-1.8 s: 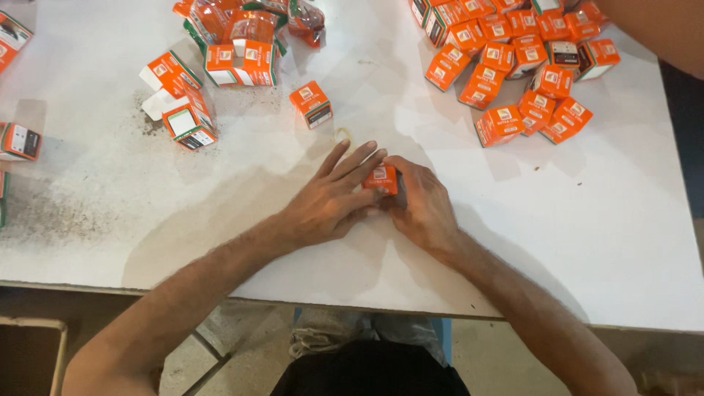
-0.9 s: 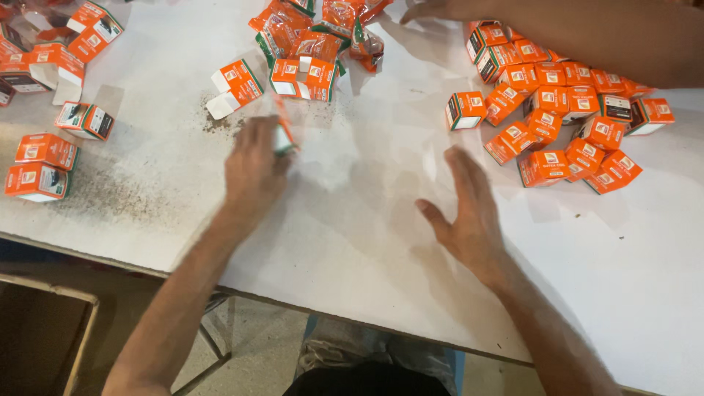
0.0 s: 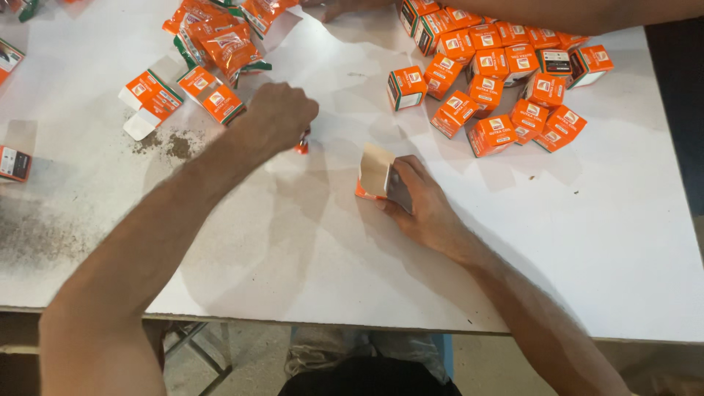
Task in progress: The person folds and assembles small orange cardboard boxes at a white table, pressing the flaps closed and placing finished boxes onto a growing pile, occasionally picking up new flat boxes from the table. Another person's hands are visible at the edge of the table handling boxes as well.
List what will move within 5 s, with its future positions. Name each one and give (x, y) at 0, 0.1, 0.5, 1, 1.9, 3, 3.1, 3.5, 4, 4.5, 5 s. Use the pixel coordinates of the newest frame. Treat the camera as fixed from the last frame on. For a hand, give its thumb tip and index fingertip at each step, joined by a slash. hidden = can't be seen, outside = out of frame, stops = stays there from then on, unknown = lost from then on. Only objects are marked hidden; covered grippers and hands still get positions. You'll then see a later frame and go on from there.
small orange cardboard box: (381, 183) (380, 180) (380, 187) (370, 191) (362, 177) (363, 182) (363, 182) (365, 186) (411, 90) stops
small orange cardboard box: (223, 105) (223, 105) (223, 105) (223, 105) (223, 105) (223, 105) (223, 105) (223, 105) (249, 118) (338, 159) (357, 170)
small orange cardboard box: (198, 84) (198, 84) (198, 84) (198, 84) (198, 84) (198, 84) (198, 84) (198, 84) (236, 86) (237, 108) (237, 108)
orange plastic packet: (300, 141) (293, 156) (366, 176) (357, 178) (361, 174) hidden hidden hidden hidden hidden hidden
orange plastic packet: (264, 11) (264, 11) (264, 11) (264, 11) (264, 11) (264, 11) (264, 11) (264, 11) (264, 11) (264, 11) (269, 25)
left hand: (301, 126)/(298, 118) (291, 138)/(291, 131) (351, 191)/(326, 184) (336, 189)/(352, 161) (358, 174)/(360, 163) (357, 198)/(366, 177) (361, 202)/(363, 179) (363, 213)/(360, 196) (287, 140)/(266, 98) (179, 49)/(183, 38) (273, 49)/(277, 9)
right hand: (380, 203)/(387, 165) (380, 202)/(387, 163) (375, 206)/(379, 167) (365, 206)/(382, 162) (368, 205)/(385, 160) (375, 200)/(390, 164) (378, 201)/(391, 165) (375, 207)/(370, 169) (334, 146)/(350, 103) (356, 182)/(365, 132) (365, 191)/(372, 149)

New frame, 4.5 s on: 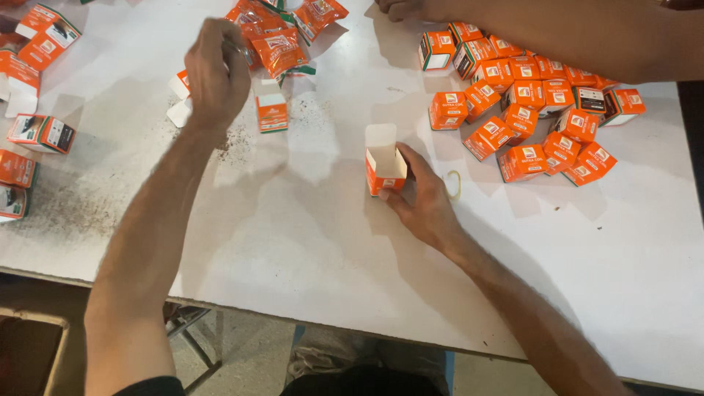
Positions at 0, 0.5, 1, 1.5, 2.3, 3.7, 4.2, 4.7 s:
small orange cardboard box: (385, 171) (395, 182) (402, 191) (388, 182) (389, 187) (518, 79) stops
small orange cardboard box: (272, 112) (272, 112) (272, 112) (272, 112) (272, 112) (390, 162) (389, 171) (385, 182)
orange plastic packet: (319, 15) (322, 35) (399, 189) (392, 181) hidden hidden hidden hidden
orange plastic packet: hidden hidden (321, 24) (321, 24) (321, 24) hidden (348, 108) (386, 180)
left hand: (230, 47)/(236, 37) (317, 57)/(328, 20) (384, 207)/(397, 174) (386, 182)/(369, 155) (377, 176)/(388, 159) unknown
right hand: (381, 193)/(396, 145) (390, 203)/(401, 163) (384, 202)/(404, 172) (390, 207)/(406, 163) (388, 205)/(393, 178) (386, 182)/(403, 149) (382, 198)/(397, 160) (376, 198)/(386, 159)

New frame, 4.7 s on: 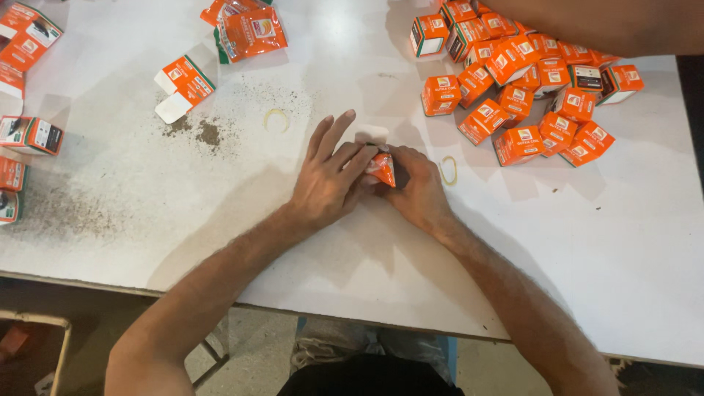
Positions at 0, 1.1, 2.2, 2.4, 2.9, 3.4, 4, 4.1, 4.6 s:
small orange cardboard box: (380, 171) (367, 162) (377, 168) (369, 165) (413, 54) stops
small orange cardboard box: (186, 82) (186, 82) (186, 82) (186, 82) (245, 88) (368, 159) (388, 166) (387, 164) (388, 170)
orange plastic packet: (380, 168) (364, 161) hidden hidden hidden hidden hidden hidden hidden
orange plastic packet: (252, 34) (252, 34) (252, 34) (252, 34) (252, 34) (265, 42) (362, 164) (386, 165) (387, 165)
left hand: (367, 178)/(372, 148) (347, 153)/(364, 152) (369, 182)/(373, 170) (364, 199)/(373, 178) (264, 107)/(256, 82) (272, 60)/(268, 31) (361, 160)/(353, 146) (377, 168)/(373, 160) (370, 168)/(377, 154)
right hand: (372, 187)/(380, 148) (382, 189)/(374, 151) (378, 187)/(389, 159) (383, 189)/(379, 169) (364, 174)/(392, 116) (369, 180)/(379, 143) (373, 187)/(380, 163) (374, 186)/(382, 161) (368, 187)/(379, 160)

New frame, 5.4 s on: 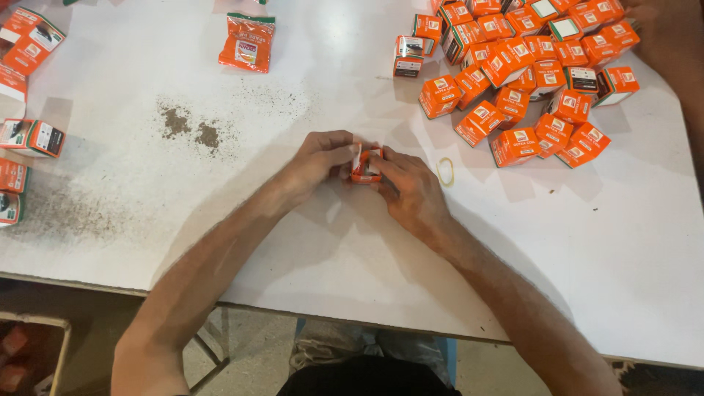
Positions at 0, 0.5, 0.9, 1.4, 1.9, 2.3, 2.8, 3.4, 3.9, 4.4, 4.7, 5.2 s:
small orange cardboard box: (366, 165) (369, 167) (371, 164) (375, 166) (365, 167) (365, 162) (362, 162) (363, 166) (369, 169) (417, 128) (429, 112) (429, 112)
small orange cardboard box: (32, 137) (32, 137) (32, 137) (32, 137) (32, 137) (32, 137) (32, 137) (32, 137) (32, 137) (32, 137) (32, 137) (374, 80)
small orange cardboard box: (12, 176) (12, 176) (12, 176) (12, 176) (12, 176) (12, 176) (12, 176) (12, 176) (12, 176) (12, 176) outside (346, 70)
small orange cardboard box: (10, 208) (10, 208) (10, 208) (10, 208) (10, 208) (10, 208) (10, 208) (10, 208) (10, 208) (10, 208) (137, 167) (329, 106)
orange plastic packet: (366, 167) hidden hidden hidden (365, 171) (363, 160) (357, 155) hidden hidden hidden hidden hidden
left hand: (354, 150)/(370, 151) (364, 186)/(370, 163) (362, 180)/(371, 164) (365, 176)/(374, 167) (356, 150)/(361, 128) (355, 169)/(361, 143) (353, 161)/(355, 151) (360, 164)/(365, 149) (363, 186)/(365, 170) (283, 164)/(273, 131) (58, 155)/outside (250, 71)/(216, 21)
right hand: (379, 190)/(373, 158) (376, 185)/(392, 159) (377, 184)/(394, 156) (377, 187)/(392, 157) (368, 186)/(387, 150) (369, 188)/(375, 150) (375, 190)/(367, 152) (374, 190)/(376, 169) (375, 190)/(387, 162) (402, 159)/(417, 109) (382, 172)/(404, 118) (374, 194)/(381, 148)

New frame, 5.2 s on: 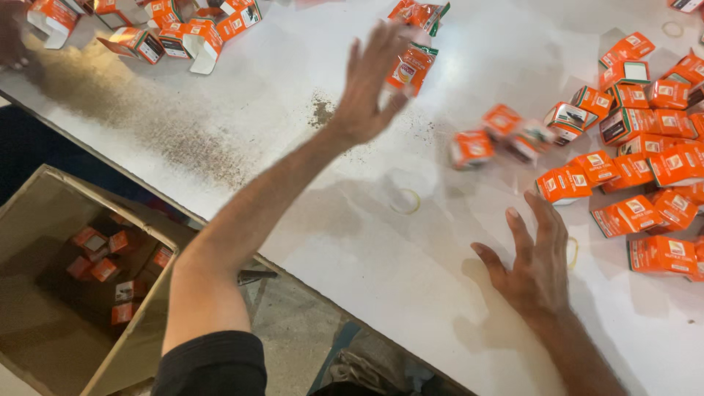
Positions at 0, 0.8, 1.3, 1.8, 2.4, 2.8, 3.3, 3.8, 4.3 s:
small orange cardboard box: hidden (276, 47) (276, 47) (454, 231) (456, 223) (465, 234) (475, 224) (463, 213) (468, 219)
small orange cardboard box: hidden outside (395, 68) (382, 71) stops
orange plastic packet: (411, 68) (411, 68) (411, 68) (411, 68) (473, 147) (516, 232) (514, 238) hidden hidden
left hand: (397, 92)/(389, 42) outside (396, 72)/(394, 37) (442, 228)/(488, 218) (462, 149)/(472, 130) (474, 235)/(493, 227) (496, 223)/(498, 217) (482, 215)/(482, 207) (483, 217)/(503, 204)
right hand: (474, 244)/(509, 206) (475, 272)/(502, 237) (465, 258)/(489, 221) (461, 252)/(501, 198) (477, 251)/(497, 216) (478, 248)/(496, 219) (481, 250)/(506, 214) (487, 246)/(504, 214) (482, 244)/(504, 222)

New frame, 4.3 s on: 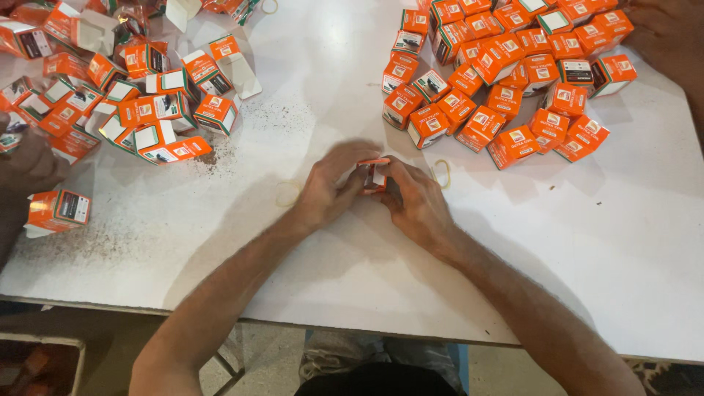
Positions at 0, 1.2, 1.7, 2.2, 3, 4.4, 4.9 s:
small orange cardboard box: (216, 113) (357, 162) (372, 203) (365, 182) (344, 167) (387, 204) (370, 195)
orange plastic packet: hidden hidden hidden hidden (238, 121) (374, 203) (375, 196)
left hand: (364, 172)/(374, 154) (341, 189)/(333, 138) unknown
right hand: (381, 196)/(386, 168) (355, 181)/(358, 154) (384, 234)/(387, 200) (383, 224)/(392, 188) (347, 194)/(358, 153) (379, 219)/(377, 188) (375, 221)/(381, 183)

